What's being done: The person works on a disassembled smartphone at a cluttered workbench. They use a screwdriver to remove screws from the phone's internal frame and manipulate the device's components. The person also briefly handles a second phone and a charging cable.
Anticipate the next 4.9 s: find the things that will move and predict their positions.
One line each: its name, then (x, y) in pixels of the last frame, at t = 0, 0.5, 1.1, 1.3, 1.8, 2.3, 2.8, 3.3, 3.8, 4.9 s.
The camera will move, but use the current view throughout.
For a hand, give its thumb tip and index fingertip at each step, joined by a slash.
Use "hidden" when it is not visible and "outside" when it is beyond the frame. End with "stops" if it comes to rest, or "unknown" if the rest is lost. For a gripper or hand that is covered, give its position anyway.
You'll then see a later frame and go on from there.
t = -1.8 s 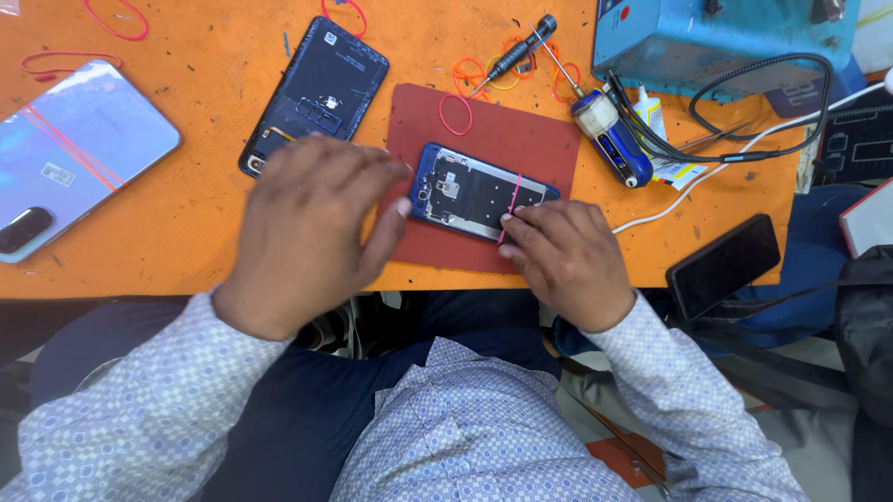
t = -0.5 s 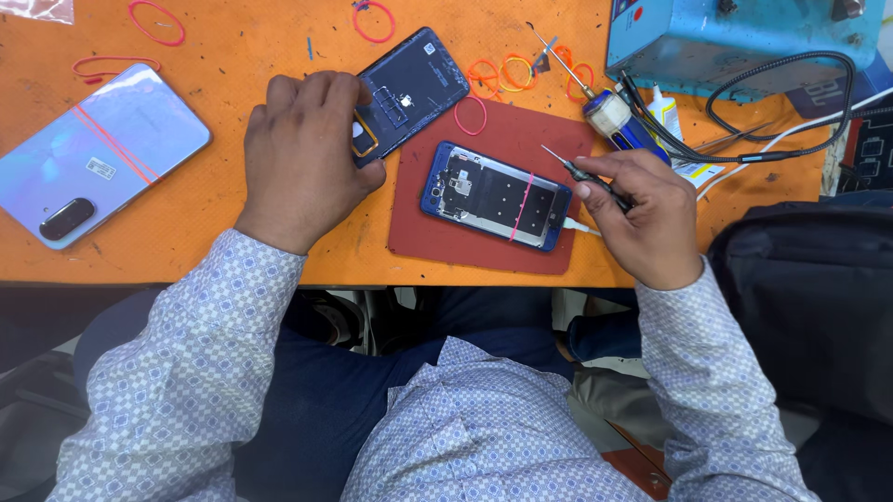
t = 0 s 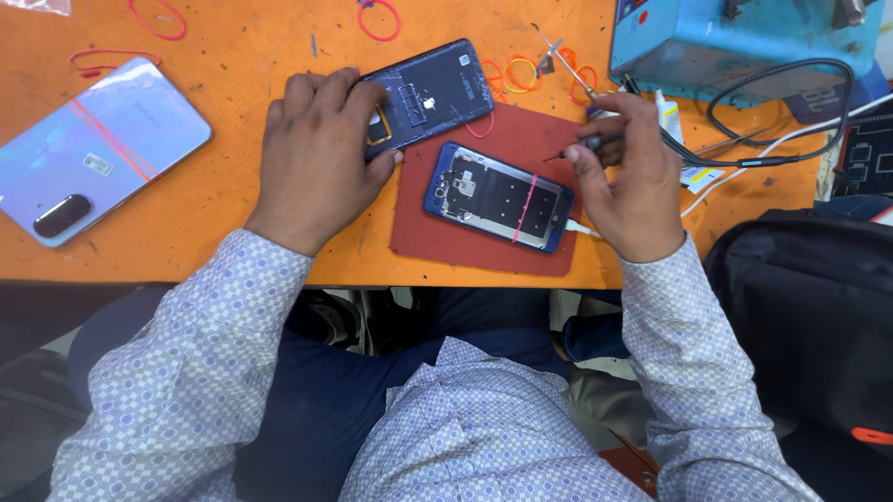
dark phone back cover: (414, 100) (389, 97) stops
gray precision screwdriver: (586, 145) (489, 76) (491, 119) (493, 126) (523, 137) (535, 147) (534, 149) (474, 154) (490, 139) (498, 132)
left hand: (392, 159)/(377, 96) (405, 181)/(398, 139) (417, 160)/(410, 130) (425, 165)/(417, 142) (429, 180)/(420, 173) (452, 232)/(445, 218) stops
right hand: (577, 144)/(607, 103) (473, 79)/(512, 36) (492, 113)/(530, 77) (492, 122)/(529, 85) (525, 129)/(565, 98) (535, 142)/(576, 116) (534, 143)/(573, 116) (487, 171)/(496, 152) (492, 166)/(510, 122) (482, 152)/(514, 115)

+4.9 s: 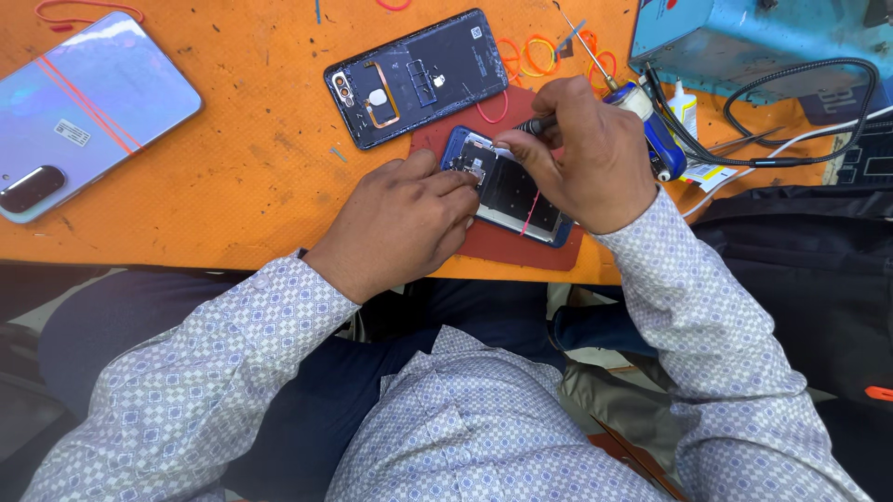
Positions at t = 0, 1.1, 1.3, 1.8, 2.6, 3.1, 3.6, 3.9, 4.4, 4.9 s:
gray precision screwdriver: (537, 127) (568, 188) (569, 189) (575, 194) (563, 198) (551, 171) (539, 169) (510, 171) stops
left hand: (467, 225)/(461, 211) (471, 198)/(472, 187) (475, 193)/(479, 183) (473, 191)/(480, 190) (476, 196)/(477, 199) (461, 204)/(458, 176) (456, 218)/(458, 188) (459, 228)/(466, 191) stops
right hand: (504, 143)/(542, 106) (549, 192)/(608, 164) (551, 193)/(610, 165) (554, 199)/(623, 173) (538, 206)/(598, 168) (530, 177)/(580, 136) (519, 174)/(561, 131) (503, 184)/(515, 150) (494, 191)/(512, 144) (501, 183)/(510, 146)

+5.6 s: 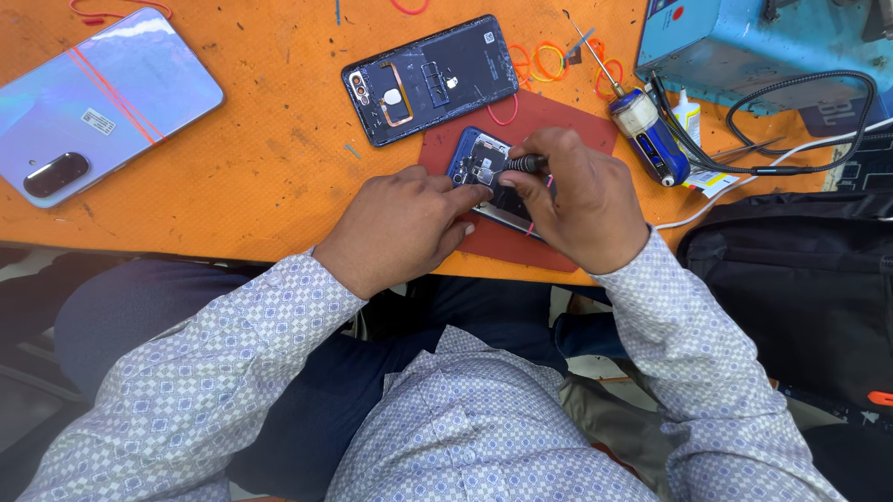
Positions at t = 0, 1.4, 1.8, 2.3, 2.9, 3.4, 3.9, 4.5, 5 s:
gray precision screwdriver: (526, 163) (553, 118) (549, 116) (549, 116) (551, 116) (549, 116) (551, 116) (553, 116) (521, 114)
left hand: (465, 234)/(482, 193) (452, 197)/(450, 160) (453, 198)/(452, 157) (450, 199)/(451, 158) (454, 188)/(463, 133) (460, 195)/(467, 141) (465, 200)/(469, 134) (466, 211)/(471, 148) (466, 217)/(472, 152)
right hand: (504, 179)/(533, 145) (536, 116)/(579, 78) (529, 114)/(568, 79) (532, 112)/(571, 77) (535, 110)/(576, 76) (531, 113)/(574, 75) (536, 111)/(580, 75) (531, 112)/(580, 75) (488, 132)/(521, 88)

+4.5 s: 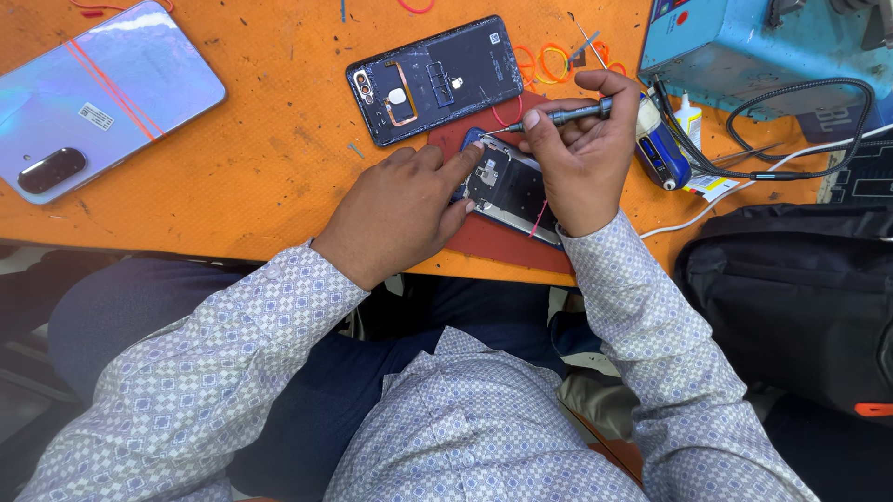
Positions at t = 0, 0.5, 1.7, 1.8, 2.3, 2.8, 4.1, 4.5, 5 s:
gray precision screwdriver: (554, 119) (524, 115) (518, 120) (527, 108) (523, 59) (558, 114) (543, 140) stops
left hand: (467, 211)/(473, 149) (468, 217)/(474, 153) (466, 217)/(475, 153) (468, 214)/(474, 151) (466, 215)/(473, 150) (460, 185)/(441, 153) (465, 175)/(459, 163) (470, 180)/(464, 160) (463, 177)/(458, 170)
right hand: (533, 114)/(581, 78) (491, 132)/(524, 89) (497, 126)/(530, 91) (496, 117)/(538, 71) (500, 64)/(548, 20) (541, 104)/(588, 71) (523, 111)/(569, 87) (533, 122)/(571, 100) (526, 121)/(574, 100)

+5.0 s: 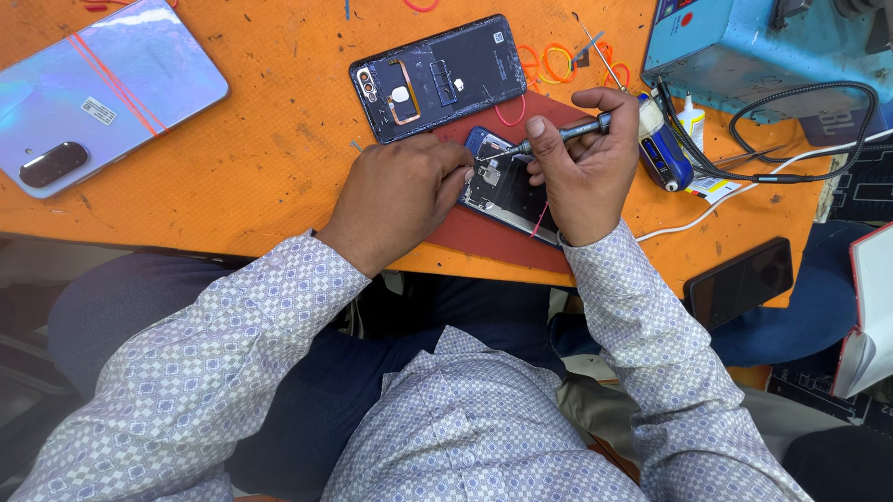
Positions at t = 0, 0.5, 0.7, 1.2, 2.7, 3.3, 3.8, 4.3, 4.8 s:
gray precision screwdriver: (548, 139) (547, 135) (547, 134) (545, 134) (509, 155) (524, 148) (523, 144) (509, 153) (514, 144)
left hand: (468, 175)/(463, 168) (469, 175)/(465, 166) (469, 174)/(465, 165) (471, 183)/(471, 162) (458, 169)/(459, 157) (457, 147)/(437, 158) (454, 166)/(450, 158) (455, 176)/(445, 169) (455, 176)/(449, 171)

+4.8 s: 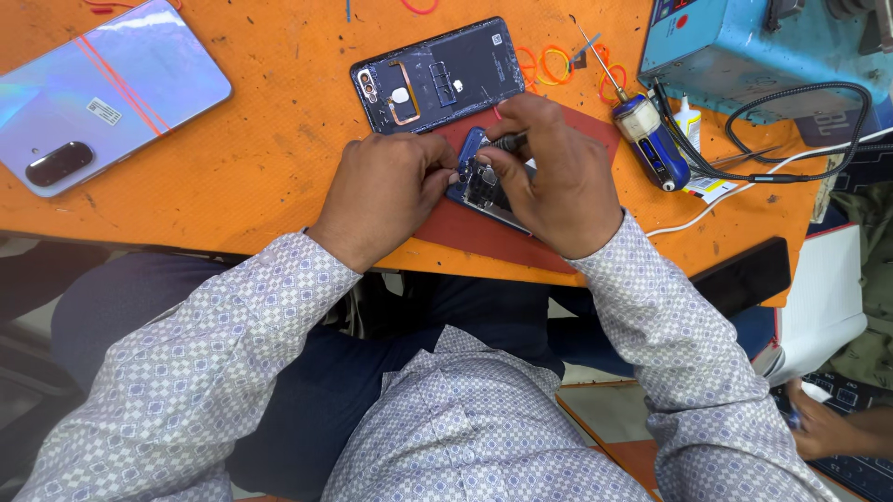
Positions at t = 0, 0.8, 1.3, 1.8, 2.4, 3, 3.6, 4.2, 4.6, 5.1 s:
gray precision screwdriver: (509, 144) (527, 155) (521, 159) (520, 157) (488, 167) (504, 154) (493, 158) (534, 59) (533, 63) (526, 156)
left hand: (452, 177)/(446, 171) (455, 177)/(450, 173) (456, 179)/(445, 175) (459, 203)/(449, 164) (452, 210)/(453, 160) (456, 206)/(453, 161) (455, 210)/(450, 164) (456, 209)/(446, 174) (452, 210)/(445, 172) (443, 198)/(448, 171)
right hand: (485, 155)/(510, 114) (494, 162)/(542, 117) (494, 167)/(535, 125) (495, 164)/(535, 121) (481, 183)/(491, 145) (490, 174)/(509, 131) (478, 175)/(493, 132) (513, 52)/(565, 18) (512, 57)/(564, 22) (509, 166)/(545, 117)

